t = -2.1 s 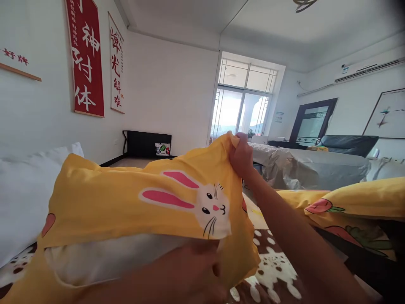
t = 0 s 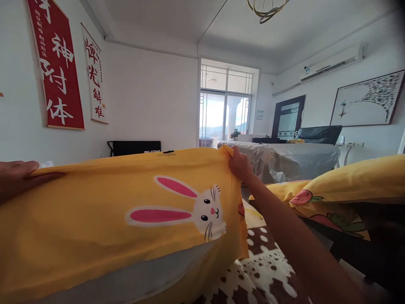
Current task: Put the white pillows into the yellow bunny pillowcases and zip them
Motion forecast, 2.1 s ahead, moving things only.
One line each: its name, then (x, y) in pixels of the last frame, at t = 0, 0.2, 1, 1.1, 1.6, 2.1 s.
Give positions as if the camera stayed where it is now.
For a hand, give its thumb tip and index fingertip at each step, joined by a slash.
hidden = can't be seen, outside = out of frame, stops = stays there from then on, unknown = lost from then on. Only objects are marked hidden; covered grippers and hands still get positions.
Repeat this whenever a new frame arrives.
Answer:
white pillow in yellow bunny pillowcase: (123, 224) (124, 224) (132, 223) (131, 227) (135, 235) (139, 226)
right hand: (230, 155)/(228, 154) (232, 148)/(232, 154) (217, 121)/(223, 136) (215, 111)/(217, 127) (227, 207)/(222, 192) (209, 223)/(206, 233)

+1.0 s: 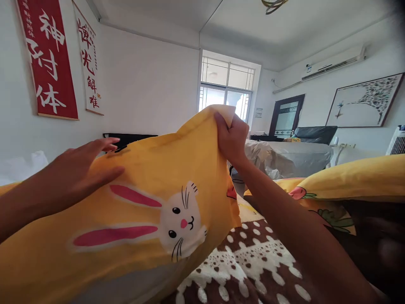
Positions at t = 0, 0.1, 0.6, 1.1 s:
white pillow in yellow bunny pillowcase: (127, 215) (125, 219) (130, 227) (134, 218)
left hand: (126, 166)/(119, 144) (172, 159)/(156, 140) (174, 145)/(152, 156) (170, 126)/(146, 133)
right hand: (218, 112)/(223, 129) (216, 101)/(218, 119) (224, 200)/(219, 186) (204, 216)/(201, 225)

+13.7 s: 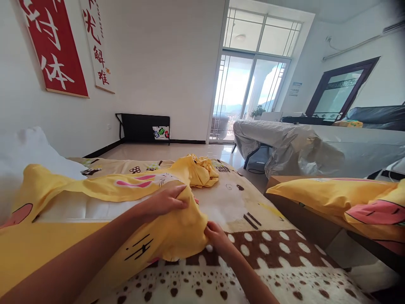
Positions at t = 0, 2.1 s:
white pillow in yellow bunny pillowcase: (104, 224) (147, 136)
left hand: (191, 205)/(197, 198) outside/(2, 8)
right hand: (199, 223)/(196, 228) outside

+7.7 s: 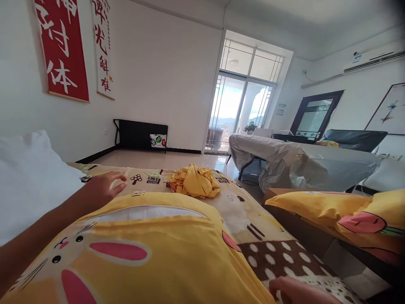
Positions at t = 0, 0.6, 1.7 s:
white pillow in yellow bunny pillowcase: (139, 253) (139, 253) (145, 220)
left hand: (141, 181)/(140, 181) (198, 226)/(198, 218) (191, 216)/(193, 206)
right hand: (263, 274)/(267, 279) (202, 214)/(200, 212) unknown

